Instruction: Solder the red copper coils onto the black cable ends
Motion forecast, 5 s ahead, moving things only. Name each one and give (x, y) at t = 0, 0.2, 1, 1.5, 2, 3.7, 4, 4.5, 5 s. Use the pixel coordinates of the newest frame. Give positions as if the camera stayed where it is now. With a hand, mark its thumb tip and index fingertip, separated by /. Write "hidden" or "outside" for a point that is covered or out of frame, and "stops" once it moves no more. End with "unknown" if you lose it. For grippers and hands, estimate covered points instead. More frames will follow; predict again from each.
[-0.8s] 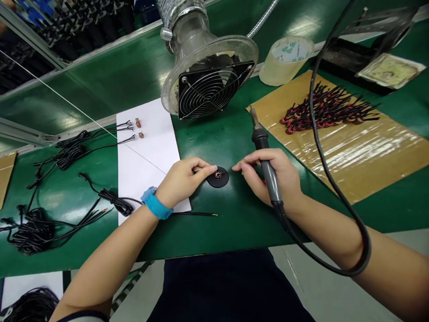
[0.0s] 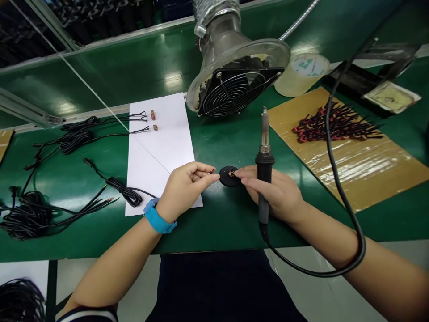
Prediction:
soldering iron: (265, 170) (265, 173) (272, 171) (261, 175) (258, 169) hidden (317, 209) (313, 208) (313, 206)
red copper coil: (231, 174) (231, 172) (228, 178) (225, 180) hidden (232, 173) stops
bundled black cable: (127, 193) (125, 194) (123, 202) (115, 208) (118, 207) (134, 199) (138, 198) stops
thin silver solder wire: (104, 106) (100, 110) (104, 98) (98, 93) (106, 97) (144, 96) (143, 98) (144, 98) (146, 100)
left hand: (220, 175)/(214, 172) (216, 175)/(215, 170) (230, 184)/(227, 182) (227, 187)/(224, 185) (222, 183)/(220, 179) (223, 169)/(228, 175) stops
right hand: (247, 186)/(239, 186) (248, 188)/(240, 189) (234, 182)/(250, 171) (228, 184)/(240, 179) (224, 183)/(235, 167) unknown

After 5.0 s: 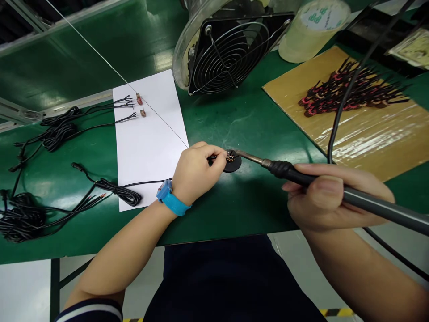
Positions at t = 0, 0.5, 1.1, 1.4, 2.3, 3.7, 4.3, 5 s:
soldering iron: (325, 187) (314, 183) (263, 158) (264, 153) (318, 208) hidden (262, 172) (258, 165)
thin silver solder wire: (121, 77) (120, 77) (110, 66) (108, 58) (109, 80) (118, 82) (114, 72) (112, 68)
left hand: (222, 155)/(228, 160) (223, 155)/(229, 160) (224, 156)/(229, 153) (226, 157)/(229, 152) (222, 159)/(227, 167) (223, 160)/(229, 167) (226, 166)/(231, 160) (223, 167)/(232, 159)
right hand: (314, 174)/(295, 165) (266, 166)/(277, 150) (238, 153)/(235, 144) (235, 153)/(236, 141) (278, 197)/(289, 173) unknown

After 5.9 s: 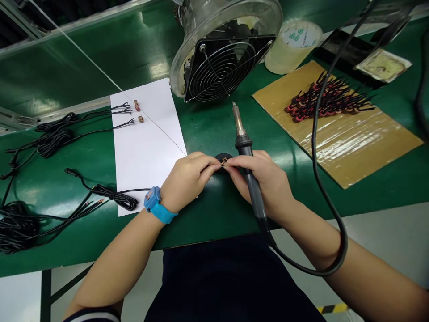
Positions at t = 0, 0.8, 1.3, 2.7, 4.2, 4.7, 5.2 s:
soldering iron: (249, 168) (273, 168) (258, 159) hidden hidden hidden (312, 206)
bundled black cable: (121, 199) (126, 196) (128, 198) (133, 197) stops
thin silver solder wire: (113, 82) (113, 95) (115, 96) (121, 100) (126, 102) (128, 104) (129, 104)
left hand: (218, 167)/(221, 167) (222, 159)/(229, 161) (222, 161)/(227, 158) (224, 162)/(230, 158) stops
right hand: (229, 170)/(226, 165) (247, 168)/(247, 157) (237, 164)/(237, 153) unknown

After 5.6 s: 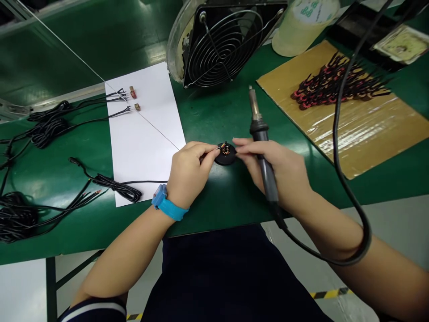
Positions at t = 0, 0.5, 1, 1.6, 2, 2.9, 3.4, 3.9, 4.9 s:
soldering iron: (263, 152) (250, 146) (267, 148) (305, 135) (312, 133) (311, 137) (307, 138) (290, 141) (291, 150)
red copper coil: (225, 149) (228, 150) (233, 154) (254, 143) (254, 143) (261, 145) (257, 141) (252, 147) (256, 151)
bundled black cable: (125, 190) (123, 192) (110, 195) (108, 195) (107, 195) (95, 198) (91, 200) (90, 200) (101, 197)
thin silver solder wire: (104, 81) (126, 91) (102, 76) (76, 76) (75, 77) (60, 59) (54, 54) (60, 60) (76, 76)
left hand: (216, 152)/(221, 150) (220, 157)/(223, 153) (222, 157)/(226, 145) (225, 155)/(228, 152) (225, 155)/(229, 154) (227, 158)/(230, 156) stops
right hand: (242, 158)/(236, 154) (227, 156)/(236, 149) (235, 164)/(243, 145) (254, 151)/(280, 130) (259, 141)/(276, 124) (244, 156)/(258, 129) (240, 153)/(262, 128) (234, 156)/(252, 131) (241, 158)/(244, 141)

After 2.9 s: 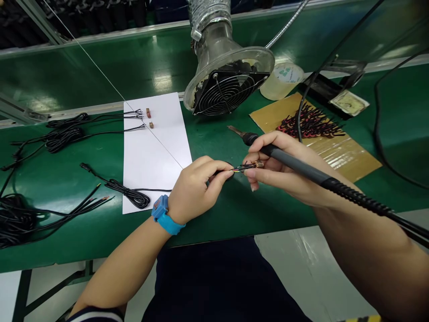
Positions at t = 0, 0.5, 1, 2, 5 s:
soldering iron: (292, 162) (289, 162) (278, 163) (279, 170) (150, 133)
red copper coil: (259, 165) (256, 162) (253, 166) (256, 168) (154, 138)
bundled black cable: (133, 196) (134, 196) (134, 197) (134, 196) (74, 152)
thin silver solder wire: (117, 91) (113, 88) (115, 91) (122, 102) outside
left hand: (231, 173)/(233, 172) (229, 172)/(232, 171) (231, 173)/(232, 170) (230, 174)/(231, 171) (75, 221)/(80, 217)
right hand: (245, 172)/(255, 153) (243, 170)/(258, 153) (237, 172)/(251, 154) (242, 174)/(244, 161) (148, 144)/(145, 139)

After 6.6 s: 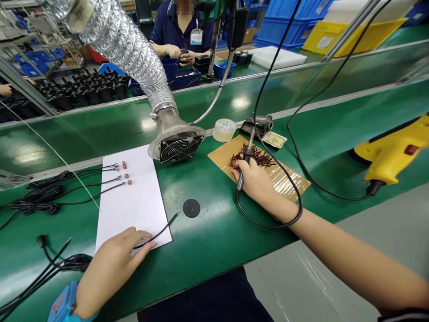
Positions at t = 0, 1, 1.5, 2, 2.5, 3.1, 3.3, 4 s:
soldering iron: (245, 161) (212, 196) (210, 200) (206, 200) (208, 197) (210, 203) (210, 208) (213, 198)
bundled black cable: (77, 263) (87, 259) (92, 254) (89, 258) (88, 260) (83, 264) stops
thin silver solder wire: (57, 155) (101, 157) (101, 161) (97, 158) (96, 157) (91, 157) (90, 157) (91, 160)
left hand: (152, 243)/(151, 240) (186, 215)/(188, 213) (186, 216)/(188, 213) (185, 216)/(188, 213) (182, 215)/(186, 213) (191, 196)/(188, 210) (194, 198)/(183, 212) (189, 208)/(186, 218)
right hand: (235, 170)/(236, 166) (199, 211)/(199, 206) (198, 213)/(196, 210) (196, 213)/(194, 205) (192, 214)/(197, 203) (199, 217)/(192, 217) (199, 221)/(190, 223) (200, 210)/(199, 207)

